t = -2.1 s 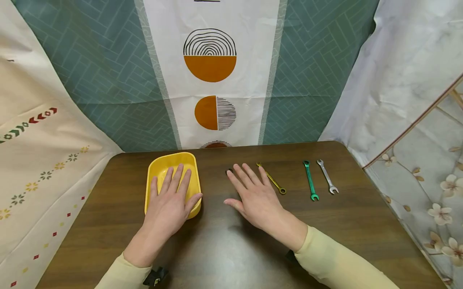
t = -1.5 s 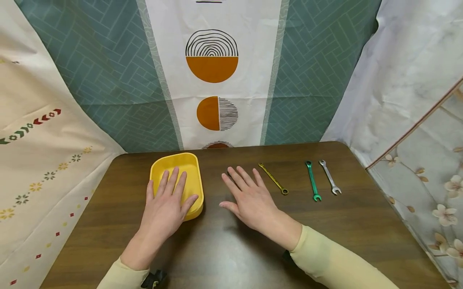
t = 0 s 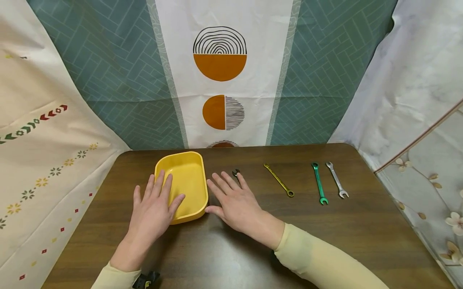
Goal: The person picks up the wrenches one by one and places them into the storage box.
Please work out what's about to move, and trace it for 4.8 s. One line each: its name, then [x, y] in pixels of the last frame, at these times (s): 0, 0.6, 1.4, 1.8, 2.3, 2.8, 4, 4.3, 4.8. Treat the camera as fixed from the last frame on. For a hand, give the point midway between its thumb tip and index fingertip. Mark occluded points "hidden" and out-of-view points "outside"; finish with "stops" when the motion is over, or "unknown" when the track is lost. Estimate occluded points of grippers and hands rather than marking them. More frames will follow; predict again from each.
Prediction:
yellow plastic storage box: [181, 186] [181, 186] [181, 186] [181, 186] [181, 186] hidden [192, 183] [196, 182] [205, 181]
left hand: [174, 186] [167, 186] [164, 189] unknown
right hand: [204, 195] [199, 197] [194, 197] unknown

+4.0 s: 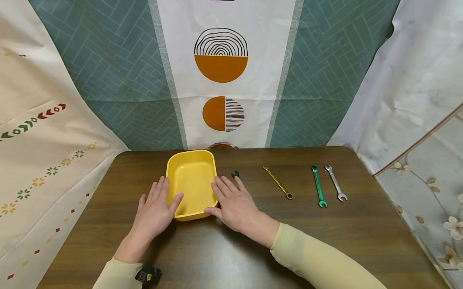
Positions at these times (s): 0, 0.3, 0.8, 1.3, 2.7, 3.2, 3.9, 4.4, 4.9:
yellow plastic storage box: [192, 184] [196, 183] [205, 182] [212, 182] [232, 179] [238, 179] [239, 179] [237, 179] [234, 179]

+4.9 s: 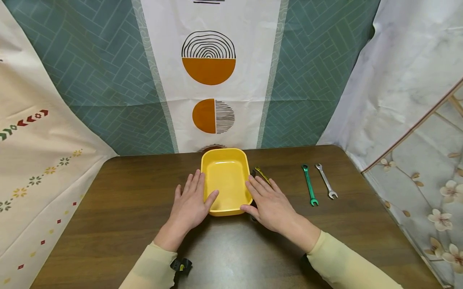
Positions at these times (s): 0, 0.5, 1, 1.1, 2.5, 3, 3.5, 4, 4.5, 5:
yellow plastic storage box: [226, 181] [221, 182] [217, 182] stops

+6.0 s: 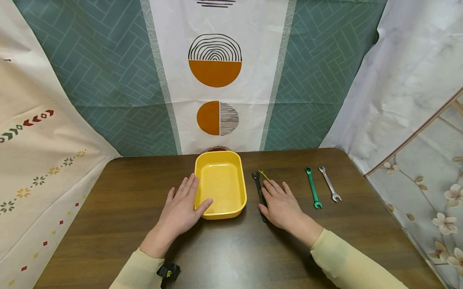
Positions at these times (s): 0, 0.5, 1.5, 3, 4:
right hand: [259, 197] [267, 199] [269, 198] [266, 200] [265, 201]

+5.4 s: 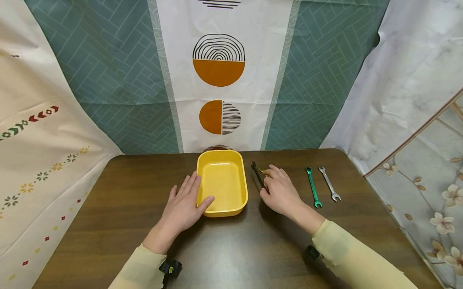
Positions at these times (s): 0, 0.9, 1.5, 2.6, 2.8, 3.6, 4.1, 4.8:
black wrench: [263, 184] [255, 174] [243, 173] [227, 178] [224, 179] [219, 182] [216, 184] [216, 185]
right hand: [265, 192] [258, 183] [245, 182] [227, 182] [224, 183] [218, 183] [215, 186] [216, 188]

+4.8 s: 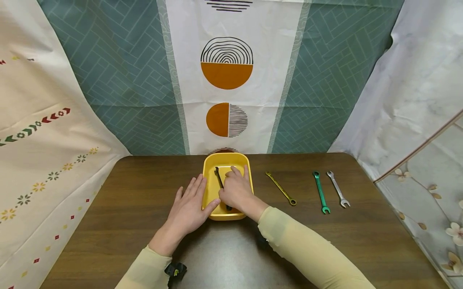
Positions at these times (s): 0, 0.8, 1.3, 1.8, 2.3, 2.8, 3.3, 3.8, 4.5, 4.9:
right hand: [222, 190] [222, 188] [221, 180] [221, 177] [224, 177] [227, 177] unknown

